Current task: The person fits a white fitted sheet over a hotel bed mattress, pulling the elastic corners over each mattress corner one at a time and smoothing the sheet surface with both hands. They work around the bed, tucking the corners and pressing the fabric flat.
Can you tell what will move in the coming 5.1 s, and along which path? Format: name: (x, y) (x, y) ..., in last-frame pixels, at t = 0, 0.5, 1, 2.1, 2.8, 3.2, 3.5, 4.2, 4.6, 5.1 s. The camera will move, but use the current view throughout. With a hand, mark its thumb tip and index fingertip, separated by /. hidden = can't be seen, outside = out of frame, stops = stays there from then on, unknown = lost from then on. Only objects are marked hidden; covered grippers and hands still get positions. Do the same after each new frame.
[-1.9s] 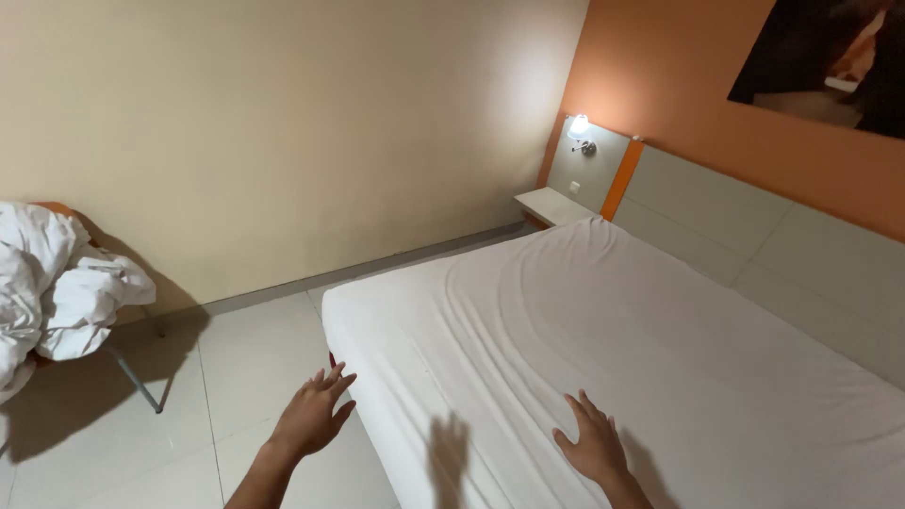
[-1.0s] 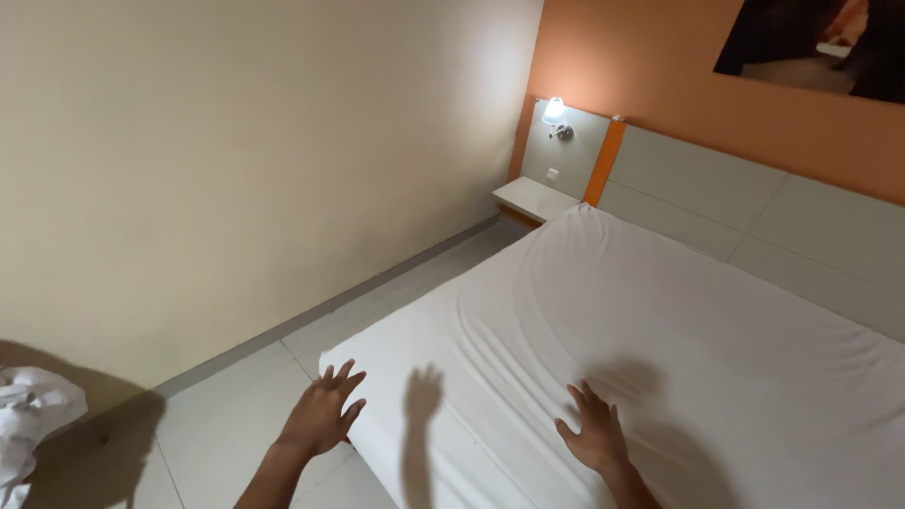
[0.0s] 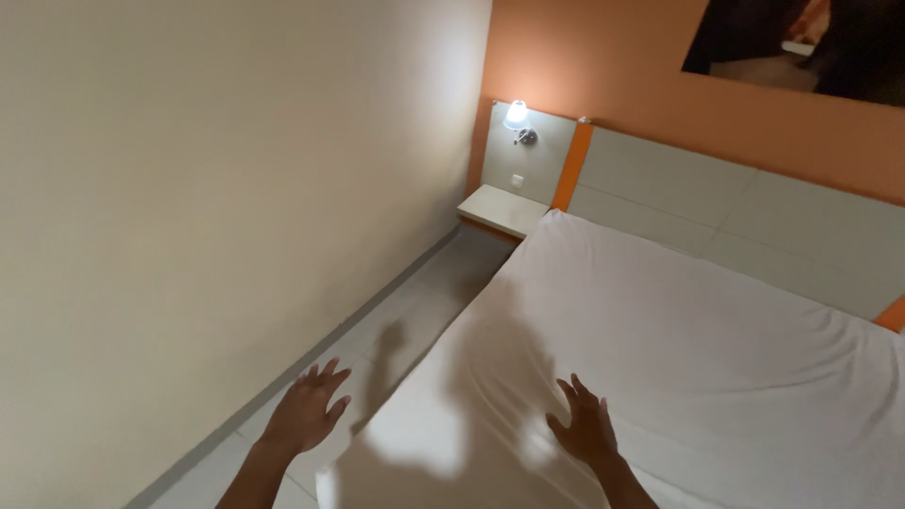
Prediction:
left hand: (345, 398)/(346, 371) (345, 333)/(351, 311) (363, 281)/(369, 262) (381, 239)/(390, 227) (433, 225)/(443, 217) (472, 217)/(481, 210) (493, 215)/(502, 210) (521, 215)/(528, 214) (538, 231)/(543, 232) (558, 271)/(566, 270)
right hand: (548, 417)/(562, 379) (525, 384)/(545, 355) (511, 333)/(533, 310) (488, 306)/(515, 291) (513, 282)/(538, 270) (536, 263)/(558, 253) (551, 256)/(571, 248) (571, 255)/(589, 252) (583, 266)/(598, 265) (586, 290)/(601, 289)

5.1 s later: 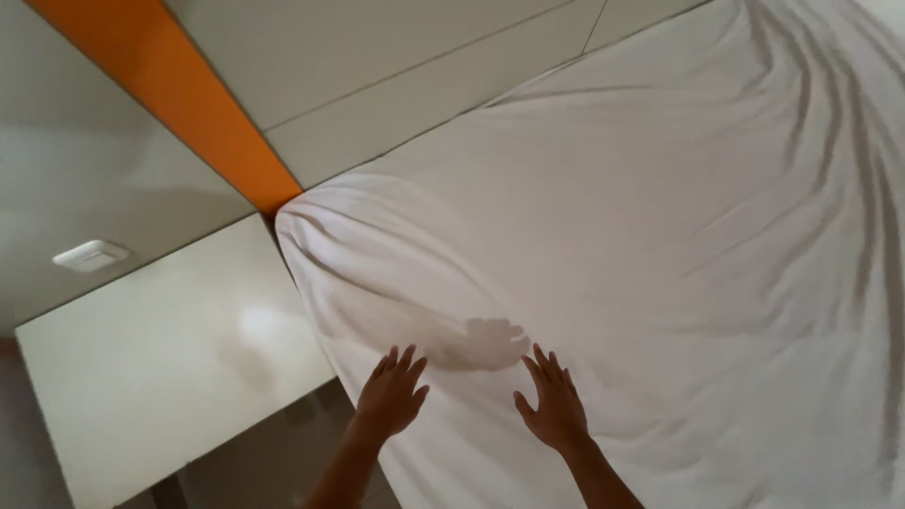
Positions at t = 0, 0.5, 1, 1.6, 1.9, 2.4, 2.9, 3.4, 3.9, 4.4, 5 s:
white fitted sheet: (622, 269) (579, 281) (589, 289) (567, 293) (546, 300) (532, 304) (532, 334) (556, 367) (575, 387) (600, 393) (634, 432)
left hand: (425, 390)/(423, 358) (459, 352)/(468, 324) (446, 354)/(452, 341) (403, 353)/(396, 323) (405, 374)/(408, 344) (394, 370)/(401, 353) (376, 396)/(377, 384) (455, 449)/(461, 417) (532, 472)/(553, 445) (540, 480)/(558, 465) outside/(557, 493)
right hand: (517, 394)/(526, 355) (492, 379)/(502, 342) (498, 383)/(492, 359) (460, 400)/(464, 360) (436, 398)/(445, 361) (438, 391)/(435, 367) (420, 426)/(415, 401) (502, 458)/(505, 422) (551, 488)/(572, 442) (568, 495)/(568, 464) outside/(574, 503)

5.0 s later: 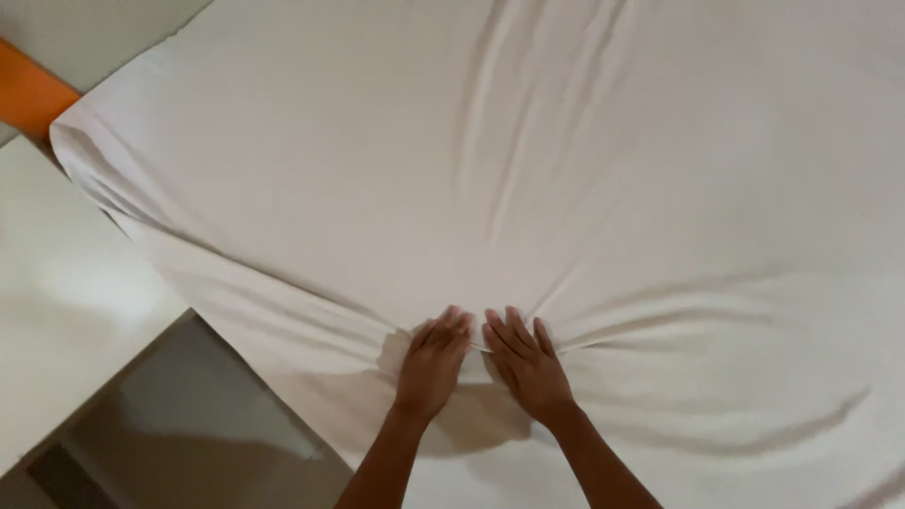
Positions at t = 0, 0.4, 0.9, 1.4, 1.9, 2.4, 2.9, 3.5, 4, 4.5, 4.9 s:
white fitted sheet: (523, 233) (547, 241) (556, 262) (571, 279) (665, 306) (765, 330) (794, 332) (828, 342) (801, 344) (803, 355) (823, 372)
left hand: (464, 346)/(468, 324) (477, 377)/(468, 336) (494, 401)/(465, 344) (493, 405)/(466, 352) (608, 436)/(601, 394) (771, 429)/(769, 397) (768, 423)/(769, 408) (805, 466)/(803, 443) (818, 445)/(834, 424) (805, 458)/(811, 438) (780, 508)/(780, 469)
right hand: (498, 360)/(486, 325) (523, 385)/(534, 341) (520, 394)/(533, 350) (515, 405)/(530, 357) (646, 438)/(648, 390) (800, 432)/(800, 408) (826, 442)/(839, 437) (856, 471)/(851, 446) (892, 438)/(892, 425) (891, 460)/(895, 439) outside/(827, 481)

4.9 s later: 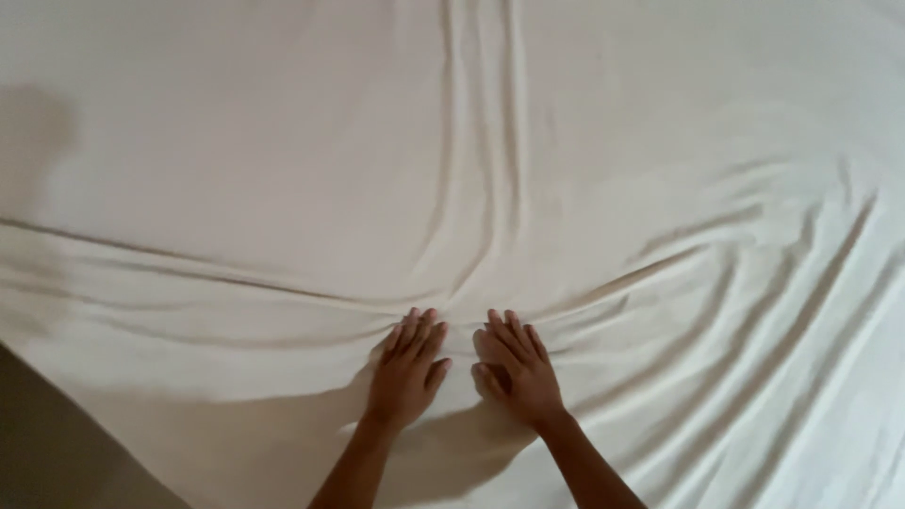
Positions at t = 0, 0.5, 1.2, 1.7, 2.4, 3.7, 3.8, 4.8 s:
white fitted sheet: (474, 233) (408, 225) (351, 204) (316, 171) (259, 159) (197, 154) (198, 154) (190, 150)
left hand: (447, 361)/(442, 322) (348, 334)/(351, 318) (261, 329)/(260, 300) (224, 332)/(230, 305) (138, 300)/(145, 273) (82, 306)/(65, 290) (88, 320)/(71, 304) (73, 329)/(72, 317)
right hand: (481, 367)/(485, 330) (381, 333)/(376, 315) (342, 335)/(336, 315) (272, 326)/(264, 284) (237, 300)/(208, 270) (124, 310)/(113, 278) (125, 309)/(115, 279) (82, 332)/(86, 327)

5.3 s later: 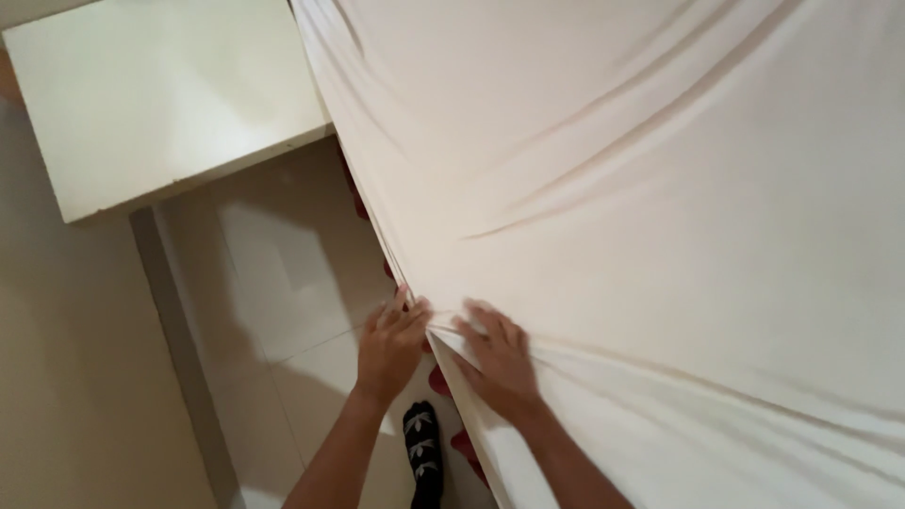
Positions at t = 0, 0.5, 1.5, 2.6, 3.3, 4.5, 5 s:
white fitted sheet: (643, 226) (676, 257) (745, 328) outside outside outside outside
left hand: (416, 327)/(428, 311) (465, 359)/(480, 332) (586, 448)/(607, 428) outside outside outside outside
right hand: (458, 358)/(459, 321) (494, 407)/(485, 365) (609, 473)/(603, 443) outside outside outside outside

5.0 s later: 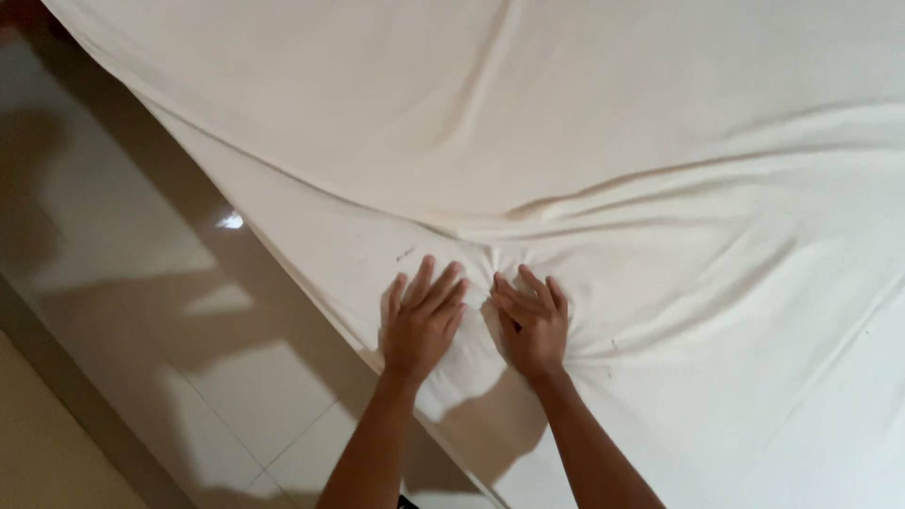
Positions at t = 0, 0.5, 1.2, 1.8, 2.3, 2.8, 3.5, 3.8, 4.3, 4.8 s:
white fitted sheet: (552, 184) (579, 192) (580, 197) (585, 206) (583, 209) (579, 213) (581, 222) (590, 231) (594, 233) (584, 251)
left hand: (462, 305)/(463, 282) (479, 327)/(479, 312) (483, 345)/(480, 313) (477, 340)/(487, 319) (483, 335)/(489, 327) (482, 341)/(482, 319) (473, 375)/(482, 358) (472, 375)/(482, 358) (480, 380)/(481, 347) (485, 372)/(481, 335)
right hand: (499, 302)/(493, 294) (505, 340)/(497, 329) (504, 349)/(503, 331) (506, 355)/(502, 336) (507, 347)/(507, 337) (504, 351)/(503, 340) (529, 376)/(528, 342) (565, 384)/(562, 354) (558, 387)/(557, 358) (534, 388)/(542, 348)

